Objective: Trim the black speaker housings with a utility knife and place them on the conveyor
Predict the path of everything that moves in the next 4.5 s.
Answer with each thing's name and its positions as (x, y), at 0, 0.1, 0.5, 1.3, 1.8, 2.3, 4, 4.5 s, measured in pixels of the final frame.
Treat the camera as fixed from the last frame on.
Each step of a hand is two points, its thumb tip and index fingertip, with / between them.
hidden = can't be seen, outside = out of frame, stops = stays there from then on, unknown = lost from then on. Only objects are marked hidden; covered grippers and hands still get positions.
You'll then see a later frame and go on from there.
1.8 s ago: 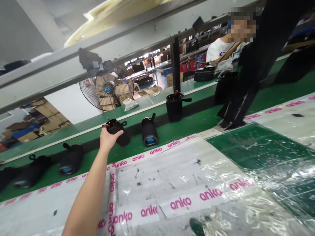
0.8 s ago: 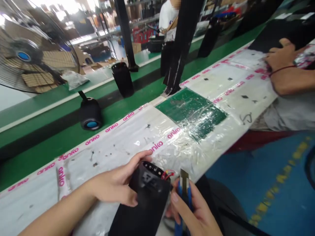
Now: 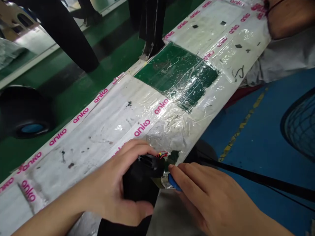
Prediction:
black speaker housing: (135, 193) (135, 192) (137, 191) (139, 192) (137, 201) (137, 196) (144, 206) (161, 209)
blue utility knife: (173, 182) (173, 183) (172, 183) (170, 181) (174, 188) (169, 181) (216, 209) (205, 194)
left hand: (149, 209)/(163, 154) (148, 209)/(162, 154) (146, 209)/(159, 154) (152, 202)/(165, 163) (152, 202)/(157, 160) (152, 202)/(159, 158) (153, 190)/(153, 154) (159, 202)/(153, 161)
right hand: (183, 183)/(167, 171) (185, 183)/(167, 171) (186, 184)/(167, 170) (194, 199)/(172, 183) (188, 190)/(171, 181) (192, 195)/(172, 190) (185, 211)/(187, 185) (189, 199)/(192, 169)

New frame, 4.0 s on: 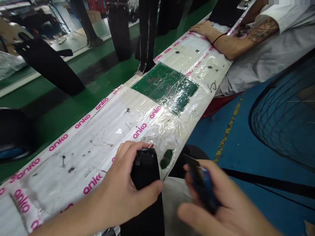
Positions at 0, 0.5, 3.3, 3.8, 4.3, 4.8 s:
black speaker housing: (146, 191) (161, 194) (144, 188) (145, 185) (142, 179) (142, 176)
blue utility knife: (203, 186) (196, 179) (180, 173) (175, 173) (167, 167) (166, 164)
left hand: (153, 180)/(152, 147) (159, 188)/(152, 155) (147, 181)/(141, 144) (159, 189)/(146, 150) (153, 185)/(143, 138) (147, 183)/(148, 148)
right hand: (180, 192)/(180, 171) (183, 183)/(185, 162) (154, 192)/(163, 166) (166, 184)/(164, 169) (169, 168)/(161, 161) (181, 165)/(168, 169)

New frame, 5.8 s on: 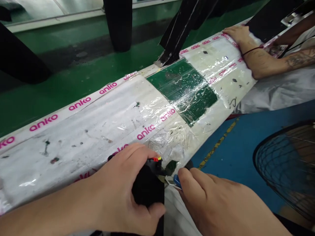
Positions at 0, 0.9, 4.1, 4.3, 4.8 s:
black speaker housing: (148, 195) (141, 234) hidden hidden hidden
black speaker housing: hidden hidden (132, 212) (133, 211) (140, 212)
blue utility knife: (177, 182) (194, 201) (183, 183) (184, 186) (186, 188)
left hand: (150, 196)/(160, 165) (160, 171)/(155, 139) (112, 226)/(121, 163) (112, 228)/(121, 164) (129, 225)/(140, 158)
right hand: (202, 197)/(180, 185) (172, 209)/(179, 186) (176, 179)/(166, 167) (177, 179)/(166, 167) (180, 191)/(168, 174)

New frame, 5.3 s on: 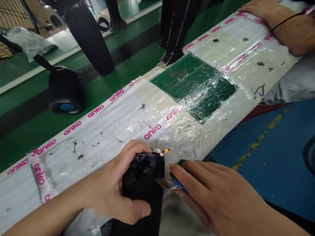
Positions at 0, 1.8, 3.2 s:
black speaker housing: (142, 195) (142, 203) (148, 193)
blue utility knife: (176, 183) (206, 201) (170, 179)
left hand: (144, 211)/(155, 153) (149, 208)/(153, 155) (151, 215)/(144, 174)
right hand: (178, 183)/(166, 167) (194, 199)/(184, 183) (210, 185)/(173, 171)

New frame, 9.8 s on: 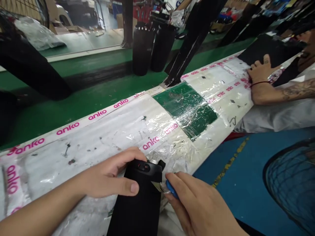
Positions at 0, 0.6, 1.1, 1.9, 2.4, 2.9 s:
black speaker housing: (138, 203) (143, 190) (144, 188) (148, 200) (153, 206) (145, 200)
blue utility knife: (170, 188) (168, 187) (169, 184) (171, 180) (189, 205) hidden
left hand: (142, 190)/(147, 170) (147, 191)/(151, 173) (148, 188)/(153, 169) (157, 201)/(149, 182) (155, 212)/(155, 194) (150, 194)/(146, 175)
right hand: (173, 189)/(163, 181) (185, 189)/(167, 177) unknown

